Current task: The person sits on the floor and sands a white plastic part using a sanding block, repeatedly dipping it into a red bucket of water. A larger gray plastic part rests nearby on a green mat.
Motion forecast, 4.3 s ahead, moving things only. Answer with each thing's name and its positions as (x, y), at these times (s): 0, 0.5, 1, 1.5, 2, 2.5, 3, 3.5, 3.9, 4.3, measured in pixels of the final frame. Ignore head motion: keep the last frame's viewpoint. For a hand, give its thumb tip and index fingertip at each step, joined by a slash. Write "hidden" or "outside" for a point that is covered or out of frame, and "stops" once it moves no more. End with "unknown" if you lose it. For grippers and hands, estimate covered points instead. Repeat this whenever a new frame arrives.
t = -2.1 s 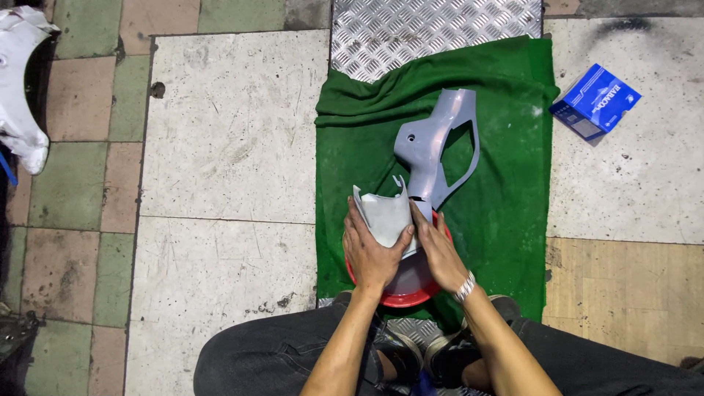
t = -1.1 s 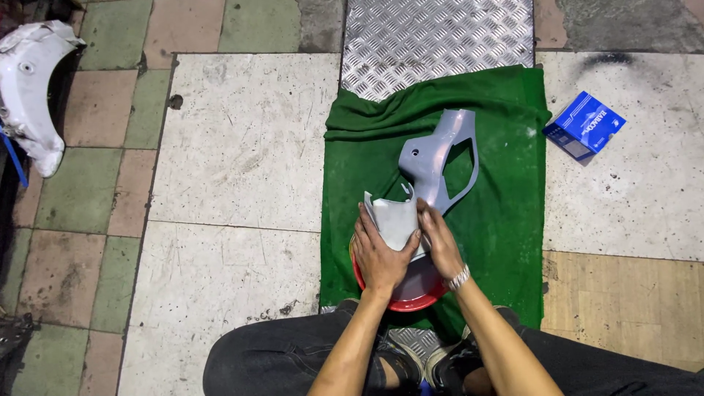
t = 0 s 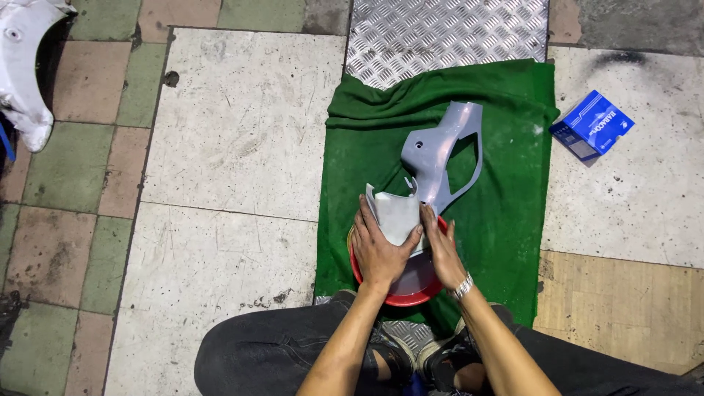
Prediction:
right hand: (431, 224)/(419, 207) (433, 228)/(421, 210) (428, 215)/(417, 200) (433, 228)/(423, 212) (429, 211)/(422, 197) (428, 204)/(413, 192) (432, 218)/(416, 204) (433, 217)/(417, 204) (430, 208)/(414, 194) (426, 203)/(411, 190)

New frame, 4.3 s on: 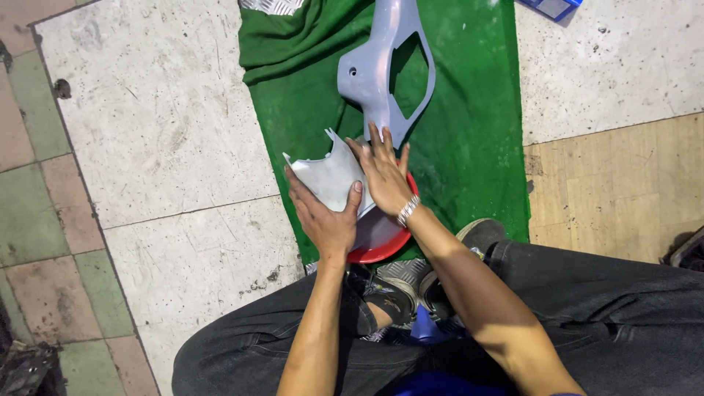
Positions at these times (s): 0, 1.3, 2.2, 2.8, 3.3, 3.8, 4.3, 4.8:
white plastic part: (331, 179) (330, 179) (330, 178) (334, 176) (338, 178) (339, 184) (336, 200) (343, 223)
dark gray sanding block: (357, 150) (369, 171) (365, 174) (362, 177) (382, 200) (399, 218) (392, 202) (385, 186)
left hand: (363, 183)/(287, 168) (363, 183)/(287, 167) (320, 186)/(287, 169) (323, 184)/(288, 170) (327, 184)/(288, 170) (328, 188)/(287, 175) (316, 227)/(275, 198) (357, 257)/(327, 181)
right hand: (363, 151)/(346, 138) (374, 177)/(359, 158) (327, 180)/(341, 141) (337, 205)/(357, 157) (354, 155)/(347, 139) (407, 236)/(394, 202) (350, 193)/(347, 185) (396, 226)/(397, 225)

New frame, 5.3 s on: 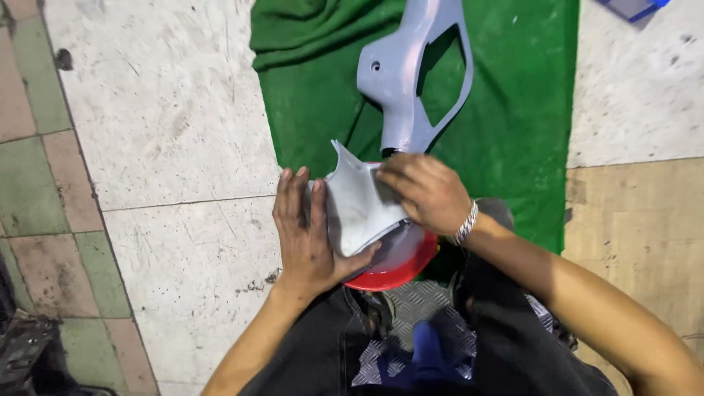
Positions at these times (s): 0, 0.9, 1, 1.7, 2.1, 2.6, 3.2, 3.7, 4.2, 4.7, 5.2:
white plastic part: (352, 202) (345, 187) (344, 183) (341, 185) (346, 178) (348, 177) (347, 176) (340, 175) stops
dark gray sanding block: (387, 179) (384, 170) (382, 169) (384, 166) (390, 162) (390, 164) (387, 154) (380, 144) (379, 142) (379, 151) (376, 149)
left hand: (380, 240)/(321, 178) (383, 206)/(310, 166) (381, 202)/(307, 163) (367, 185)/(310, 154) (370, 188)/(314, 159) (369, 186)/(312, 160) (367, 185)/(310, 158) (361, 181)/(305, 152) stops
right hand: (396, 189)/(379, 173) (408, 198)/(378, 172) (399, 201)/(376, 167) (375, 148)/(381, 141) (387, 156)/(387, 143) (397, 190)/(378, 163) (394, 183)/(376, 160) (384, 182)/(367, 147) (387, 180)/(368, 145) (382, 197)/(371, 155) (382, 192)/(368, 156)

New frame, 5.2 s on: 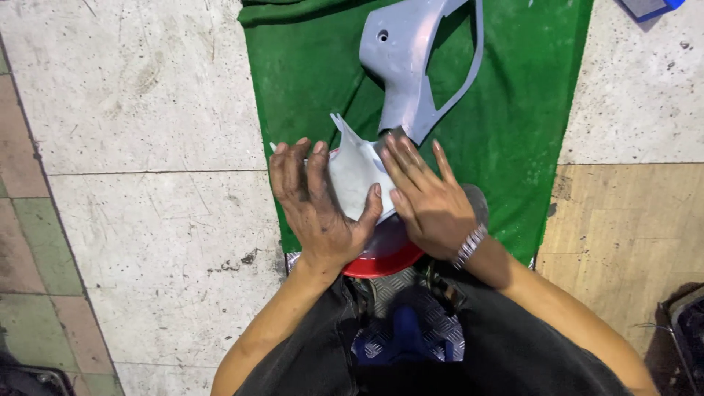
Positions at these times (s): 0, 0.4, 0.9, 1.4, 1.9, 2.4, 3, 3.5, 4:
dark gray sanding block: (392, 144) (392, 144) (394, 147) (389, 132) (392, 146) (386, 143) (385, 146) (400, 157) (384, 140)
right hand: (392, 192)/(382, 150) (391, 189)/(380, 146) (394, 198)/(385, 156) (391, 173)/(383, 132) (392, 189)/(381, 148) (385, 190)/(374, 146) (393, 195)/(369, 154) (414, 212)/(389, 171) (386, 185)/(373, 141)

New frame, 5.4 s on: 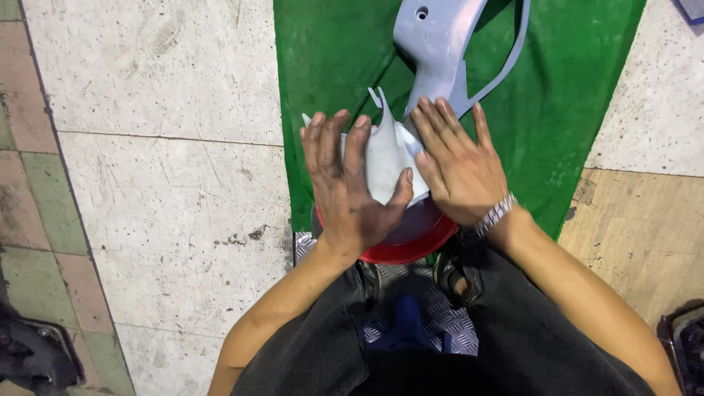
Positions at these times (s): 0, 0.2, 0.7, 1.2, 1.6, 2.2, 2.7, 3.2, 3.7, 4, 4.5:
dark gray sanding block: (418, 121) (424, 132) (418, 118) (423, 138) (425, 130) (429, 135) (470, 135) (443, 131) (438, 119) (441, 120) (443, 137)
right hand: (416, 156)/(412, 110) (420, 175)/(417, 127) (411, 155)/(408, 110) (417, 182)/(414, 135) (413, 176)/(412, 128) (423, 179)/(417, 134) (457, 127)/(466, 115) (419, 127)/(434, 127) (413, 112)/(429, 111) (420, 112)/(441, 121) (419, 128)/(442, 137)

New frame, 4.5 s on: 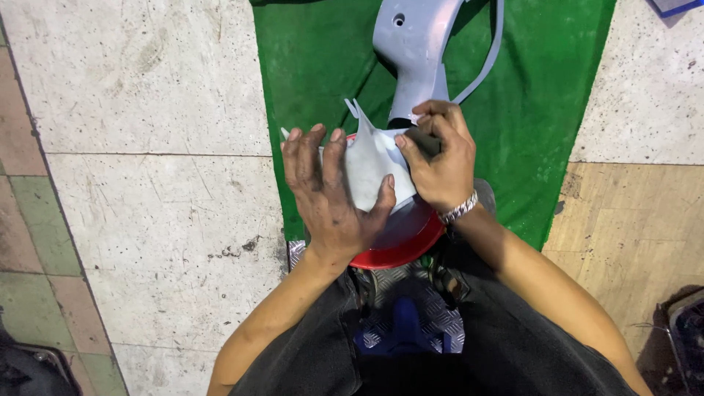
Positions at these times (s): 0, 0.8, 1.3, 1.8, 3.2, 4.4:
white plastic part: (366, 166) (366, 169) (365, 167) (353, 180) (347, 183) (364, 174)
dark gray sanding block: (421, 142) (409, 133) (409, 131) outside (419, 126) (417, 130)
right hand: (398, 135)/(420, 142) (388, 128)/(408, 130) (387, 127)/(410, 129) outside (394, 126)/(412, 120) (389, 127)/(415, 134)

